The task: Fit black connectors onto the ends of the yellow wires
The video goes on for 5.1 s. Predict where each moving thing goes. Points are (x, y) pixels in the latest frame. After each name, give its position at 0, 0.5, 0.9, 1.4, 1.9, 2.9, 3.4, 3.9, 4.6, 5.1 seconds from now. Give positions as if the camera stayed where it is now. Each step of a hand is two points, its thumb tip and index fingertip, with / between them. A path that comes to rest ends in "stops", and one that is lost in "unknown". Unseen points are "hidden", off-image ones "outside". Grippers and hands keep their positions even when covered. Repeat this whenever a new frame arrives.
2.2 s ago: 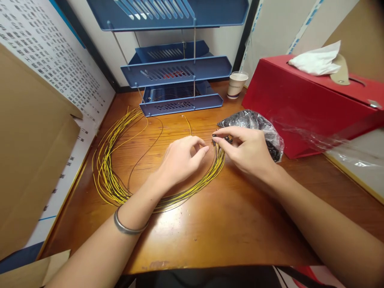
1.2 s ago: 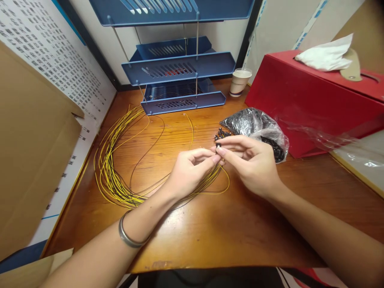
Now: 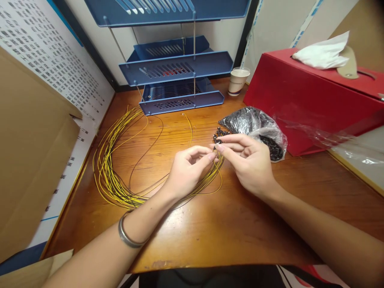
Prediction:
small black connector: (218, 142) (215, 144) (214, 149) (213, 152) (213, 154) (207, 160) (209, 156) (204, 159) (203, 161) (222, 137)
single yellow wire: (221, 181) (222, 178) (229, 180) (206, 149) (187, 140) (190, 147) (194, 147) (197, 151) (189, 146) (199, 122)
left hand: (220, 156)/(218, 157) (222, 157)/(220, 161) (215, 152)/(211, 158) (202, 147)/(199, 154) (166, 123)/(164, 131) (178, 128)/(176, 146) (182, 124)/(181, 149) (198, 137)/(194, 164) (181, 120)/(181, 147) (203, 184)/(186, 197)
right hand: (214, 147)/(218, 142) (213, 149)/(215, 144) (214, 155)/(211, 147) (213, 158)/(208, 153) (211, 160)/(207, 156) (204, 165)/(204, 160) (204, 164)/(206, 158) (198, 167)/(202, 160) (196, 172)/(202, 161) (220, 142)/(223, 136)

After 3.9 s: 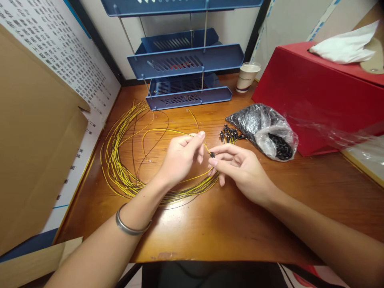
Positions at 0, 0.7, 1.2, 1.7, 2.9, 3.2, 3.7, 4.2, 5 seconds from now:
small black connector: (212, 154) (211, 157) (232, 132) (273, 106) (212, 161) (220, 151) (231, 135) (251, 121) (223, 147)
single yellow wire: (206, 146) (197, 141) (208, 117) (246, 93) (190, 143) (195, 141) (203, 127) (218, 106) (191, 141)
left hand: (207, 131)/(202, 160) (191, 114)/(189, 142) (210, 179)/(193, 192) (208, 180)/(197, 189) (165, 101)/(165, 132) (219, 153)/(207, 165) (211, 181)/(191, 184) (211, 177)/(199, 179) (163, 147)/(160, 145)
right hand: (207, 162)/(209, 156) (204, 167)/(209, 157) (230, 137)/(233, 132) (269, 109)/(273, 105) (207, 168)/(210, 161) (212, 157)/(216, 152) (229, 140)/(232, 136) (249, 125)/(253, 121) (216, 153)/(219, 148)

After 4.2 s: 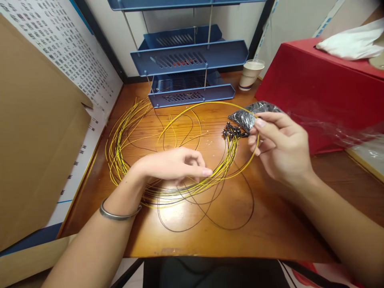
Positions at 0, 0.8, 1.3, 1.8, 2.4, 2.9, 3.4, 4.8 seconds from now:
small black connector: (255, 118) (226, 144) (213, 162) (213, 159) (215, 154) (216, 152) (222, 147) (222, 150)
single yellow wire: (222, 102) (194, 138) (180, 158) (181, 157) (181, 154) (196, 155) (203, 148) (207, 139)
bundle of yellow and black wires: (122, 170) (122, 170) (122, 170) (122, 170) (134, 180) (129, 176) (130, 176) (126, 167)
left hand: (214, 173)/(202, 176) (165, 144)/(162, 142) (161, 144)/(159, 149) unknown
right hand: (253, 122)/(257, 118) (220, 150)/(222, 145) (212, 166)/(211, 164) (211, 163)/(210, 162) (214, 158)/(213, 155) (215, 157)/(213, 155) (221, 151)/(219, 149) (214, 154)/(221, 156)

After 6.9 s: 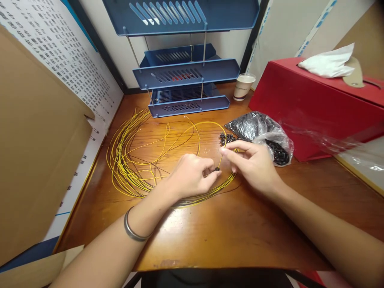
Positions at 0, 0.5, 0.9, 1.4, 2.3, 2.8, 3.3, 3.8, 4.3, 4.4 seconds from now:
small black connector: (217, 169) (214, 165) (215, 159) (214, 161) (241, 145) (233, 151) (225, 157) (217, 162) (201, 170) (202, 167)
single yellow wire: (211, 122) (211, 131) (211, 128) (197, 169) (210, 176) (217, 131) (203, 141) (182, 178) (175, 181) (175, 179)
left hand: (218, 172)/(209, 179) (223, 171)/(208, 175) (185, 156)/(183, 160) (180, 177)/(179, 178) (180, 183)/(179, 188) (175, 167)/(178, 173) (158, 179)/(162, 177) (151, 173)/(158, 170) (147, 184)/(156, 179) (148, 185)/(158, 181)
right hand: (219, 152)/(220, 155) (212, 161)/(215, 169) (213, 151)/(214, 160) (211, 153)/(212, 159) (240, 129)/(237, 136) (210, 152)/(213, 166) (196, 165)/(209, 183) (189, 174)/(211, 167) (187, 173)/(186, 175) (188, 171)/(188, 180)

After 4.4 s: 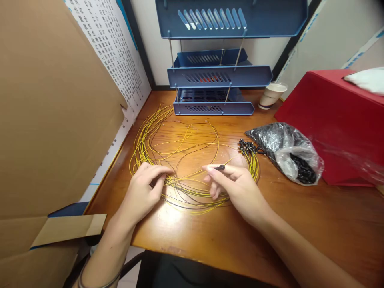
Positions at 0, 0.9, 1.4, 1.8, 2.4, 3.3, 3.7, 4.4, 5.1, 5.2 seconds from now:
small black connector: (220, 168) (223, 161) (229, 157) (227, 159) (219, 161) (216, 165) (213, 167) (216, 166) (213, 174) (213, 173)
single yellow wire: (192, 174) (195, 175) (197, 174) (200, 172) (201, 173) (197, 175) (194, 177) (195, 177) (192, 178) (192, 179)
left hand: (164, 175)/(173, 173) (163, 174)/(171, 174) (160, 175)/(168, 171) (163, 172)/(165, 171) (161, 168)/(162, 170) (165, 170)/(166, 171) (164, 170)/(167, 167) (157, 171)/(163, 160) unknown
right hand: (206, 168)/(203, 178) (213, 163)/(211, 178) (219, 159)/(214, 171) (218, 159)/(213, 172) (212, 166)/(209, 180) (207, 170)/(210, 188) (205, 172)/(209, 189) (206, 171)/(206, 186) (199, 178)/(199, 188) (199, 178)/(199, 188)

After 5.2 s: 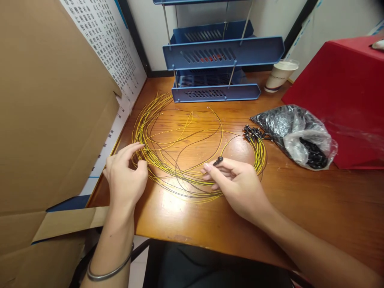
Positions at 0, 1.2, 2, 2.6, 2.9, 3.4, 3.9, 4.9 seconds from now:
small black connector: (218, 161) (215, 163) (218, 160) (230, 153) (228, 153) (217, 158) (228, 149) (226, 150)
single yellow wire: (195, 167) (194, 169) (173, 137) (175, 141) (176, 140) (196, 142) (216, 125) (206, 132)
right hand: (204, 166)/(203, 177) (202, 169)/(202, 178) (203, 167)/(204, 176) (212, 154)/(209, 164) (211, 157)/(208, 167) (206, 157)/(192, 161) (215, 147)/(203, 141) (217, 147)/(200, 144)

